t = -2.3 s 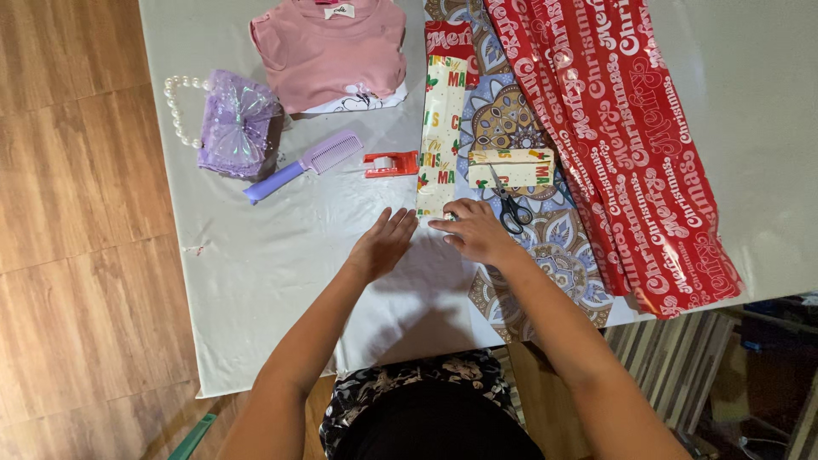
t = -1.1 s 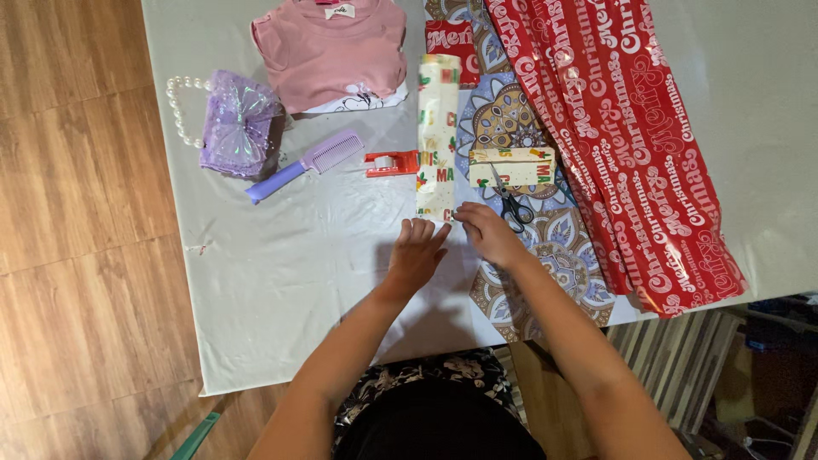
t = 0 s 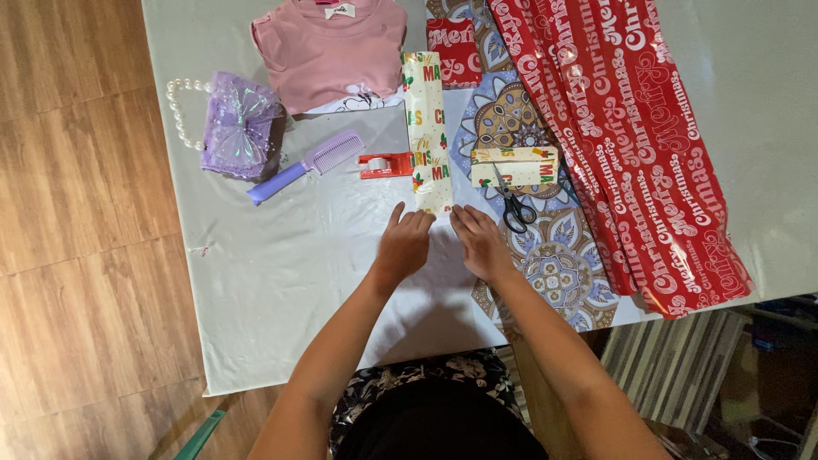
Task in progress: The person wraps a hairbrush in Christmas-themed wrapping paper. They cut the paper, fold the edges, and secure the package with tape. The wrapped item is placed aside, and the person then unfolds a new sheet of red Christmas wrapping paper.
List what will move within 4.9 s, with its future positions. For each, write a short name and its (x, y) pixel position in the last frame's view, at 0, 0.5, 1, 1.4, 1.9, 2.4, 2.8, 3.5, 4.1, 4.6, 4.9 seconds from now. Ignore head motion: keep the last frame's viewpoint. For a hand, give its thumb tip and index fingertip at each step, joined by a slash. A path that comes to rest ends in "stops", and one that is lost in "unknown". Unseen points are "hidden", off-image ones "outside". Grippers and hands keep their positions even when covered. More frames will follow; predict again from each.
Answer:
cream Christmas wrapping paper sleeve: (428, 133) (426, 133) (428, 134) (427, 137) (425, 132) (424, 132) (426, 132) (427, 133) (432, 131) (431, 130) (446, 126)
left hand: (422, 236)/(432, 218) (427, 248)/(428, 222) (431, 244)/(431, 215) (424, 234)/(427, 215) (420, 221)/(420, 215) (426, 221)/(420, 207) (421, 222)/(420, 216) (427, 230)/(424, 215) (424, 224)/(421, 213) (422, 213)/(418, 212) (428, 237)/(434, 221)
right hand: (468, 243)/(453, 214) (455, 243)/(452, 216) (449, 241)/(446, 212) (450, 226)/(445, 216) (447, 215)/(447, 211) (444, 216)/(446, 210) (443, 220)/(444, 213) (443, 220)/(442, 216) (441, 219)/(444, 214) (441, 215)/(443, 209) (444, 212)/(446, 204)

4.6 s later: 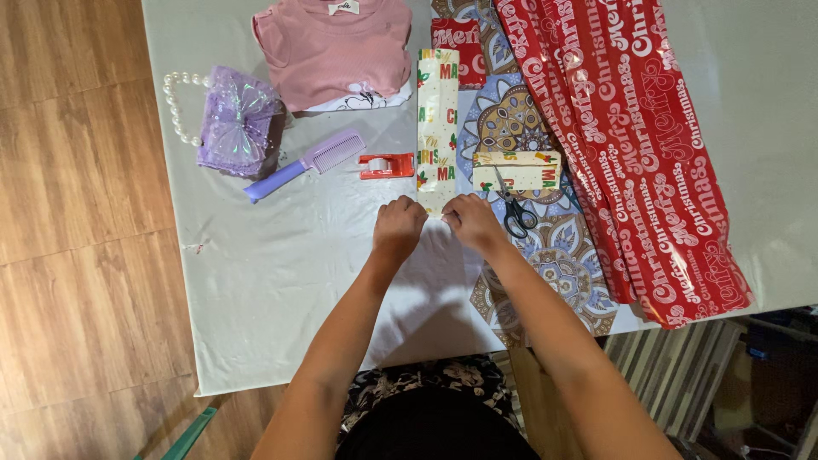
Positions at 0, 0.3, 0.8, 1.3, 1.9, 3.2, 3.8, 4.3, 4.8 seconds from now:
cream Christmas wrapping paper sleeve: (437, 133) (452, 129) (455, 131) (447, 132) (436, 131) (436, 131) (448, 128) stops
red tape dispenser: (386, 166) (386, 166) (386, 166) (386, 166) (386, 167) (374, 175) stops
left hand: (425, 216)/(421, 215) (430, 240)/(437, 224) (434, 248)/(439, 218) (436, 251)/(439, 232) (369, 174)/(379, 156) (361, 188)/(383, 165) (443, 257)/(437, 224) (444, 252)/(437, 218) (441, 249)/(438, 218)
right hand: (444, 218)/(446, 212) (447, 215)/(450, 207) (457, 216)/(463, 204) (431, 196)/(434, 189) (404, 161)/(405, 160) (431, 117)/(433, 113) (447, 205)/(444, 203) (447, 211)/(445, 208) (447, 211)/(446, 210)

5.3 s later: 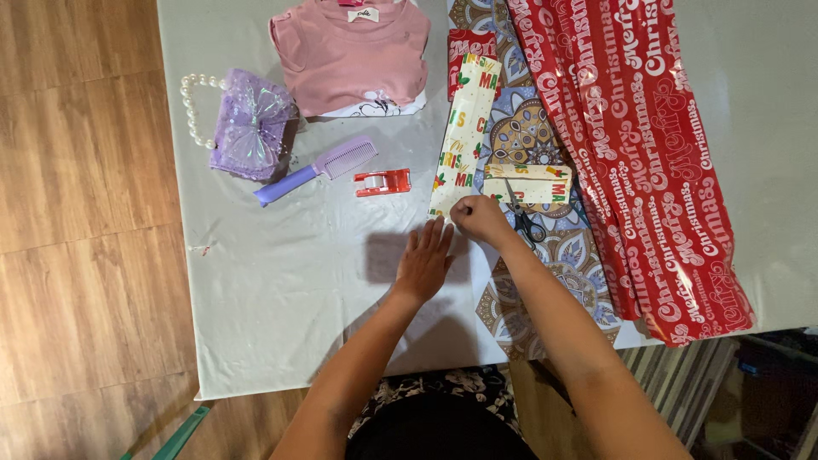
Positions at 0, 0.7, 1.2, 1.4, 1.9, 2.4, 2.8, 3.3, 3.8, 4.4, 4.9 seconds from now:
cream Christmas wrapping paper sleeve: (465, 138) (464, 138) (465, 138) (466, 141) (464, 139) (466, 148) (449, 197) (440, 205) (429, 223) (391, 229) (393, 239)
left hand: (452, 257)/(448, 225) (455, 256)/(450, 221) (441, 244)/(436, 213) (438, 244)/(436, 213) (437, 242)/(432, 211) (440, 240)/(438, 207) (421, 293)/(416, 258) (422, 292)/(415, 258) (406, 262)/(394, 250) (398, 277)/(378, 249) (389, 267)/(373, 231)
right hand: (453, 213)/(456, 215) (457, 218)/(474, 203) (461, 219)/(455, 203) (446, 242)/(445, 214) (464, 246)/(460, 216) (462, 252)/(455, 236) (434, 235)/(434, 200) (454, 157)/(457, 129) (456, 176)/(461, 148) (452, 186)/(452, 174) (450, 201)/(452, 192)

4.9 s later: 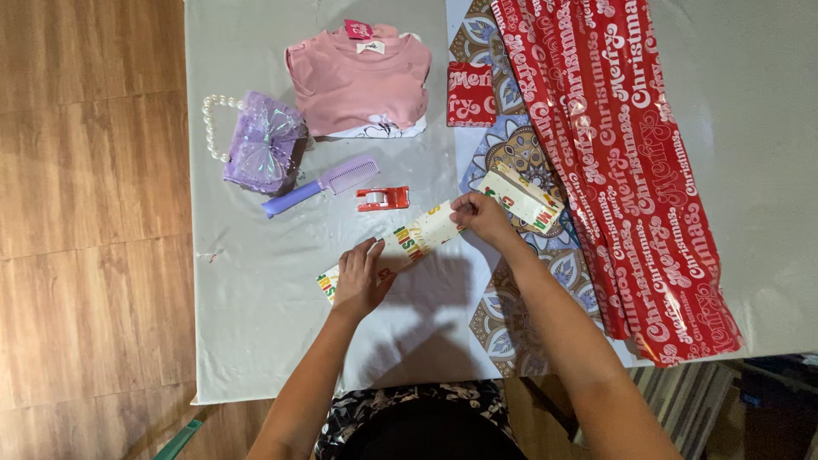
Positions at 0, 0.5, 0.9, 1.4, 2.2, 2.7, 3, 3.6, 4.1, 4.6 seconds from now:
cream Christmas wrapping paper sleeve: (399, 249) (405, 238) (387, 250) (409, 256) (362, 284) (364, 253) (388, 240) (400, 237) (414, 242) (425, 236)
purple comb: (321, 184) (321, 184) (321, 184) (321, 184) (333, 181) (418, 152) (568, 218) (527, 265) (507, 302) (460, 244)
left hand: (393, 278)/(380, 242) (393, 279)/(370, 234) (396, 265)/(362, 235) (424, 259)/(396, 225) (378, 301)/(341, 272) (374, 276)/(334, 255) (395, 268)/(356, 241) (397, 265)/(360, 237) (394, 266)/(365, 237) (410, 261)/(373, 234)
right hand: (453, 218)/(454, 210) (455, 213)/(449, 179) (432, 297)/(405, 230) (436, 300)/(417, 295) (373, 181)/(363, 153) (435, 148)/(431, 143) (754, 90)/(737, 87) (636, 145)/(639, 128) (550, 200)/(551, 169) (462, 211)/(460, 184)

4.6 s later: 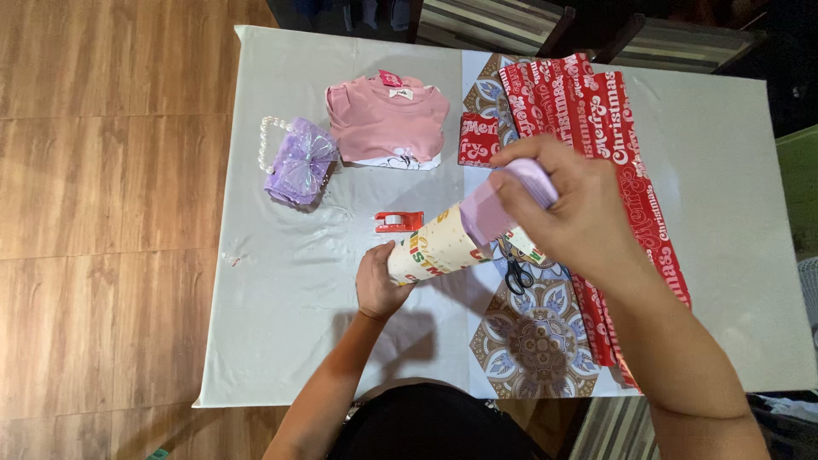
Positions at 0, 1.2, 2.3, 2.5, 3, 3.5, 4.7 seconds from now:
cream Christmas wrapping paper sleeve: (436, 248) (445, 247) (442, 225) (429, 239) (438, 253) (447, 248) (448, 241)
left hand: (419, 273)/(391, 241) (451, 290)/(438, 248) (428, 252)/(396, 226) (442, 263)/(401, 230) (439, 272)/(430, 237) (441, 239)/(442, 233) (449, 227)/(440, 210)
right hand: (501, 183)/(499, 164) (475, 232)/(462, 202) (486, 249)/(479, 213) (459, 248)/(443, 232) (482, 251)/(469, 247) (475, 243)/(468, 236) (467, 237)/(467, 218)

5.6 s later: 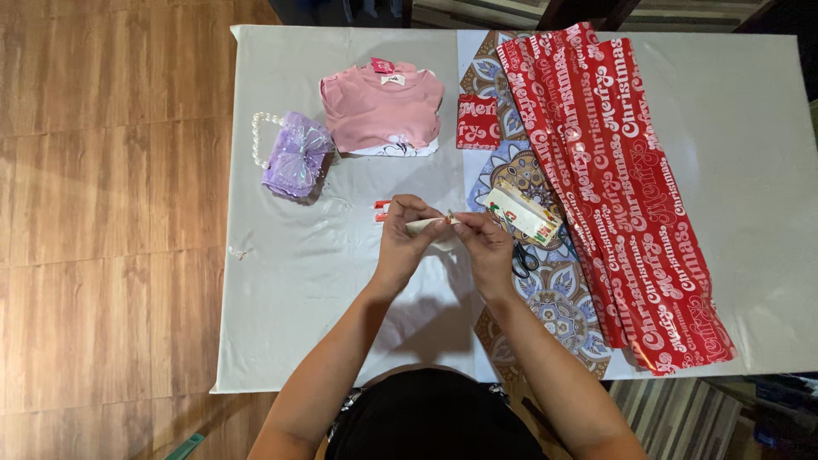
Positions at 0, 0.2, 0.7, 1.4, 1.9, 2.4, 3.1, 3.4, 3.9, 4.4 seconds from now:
cream Christmas wrapping paper sleeve: (436, 234) (444, 236) (446, 240) (441, 233) (438, 229) (436, 229) (443, 198) (463, 175) (450, 214) (453, 216)
left hand: (444, 223)/(425, 202) (450, 224)/(436, 195) (454, 224)/(456, 194) (434, 205)/(432, 189) (430, 212)/(426, 207) (435, 219)/(436, 212) (451, 167)/(447, 157) (440, 212)/(446, 204) (420, 281)/(431, 276) (422, 285)/(433, 271)
right hand: (457, 227)/(455, 216) (458, 227)/(457, 217) (455, 231)/(455, 226) (466, 221)/(463, 218) (452, 227)/(452, 220) (452, 221)/(449, 215) (482, 175)/(480, 166) (485, 213)/(475, 208) (458, 286)/(449, 277) (457, 283)/(452, 270)

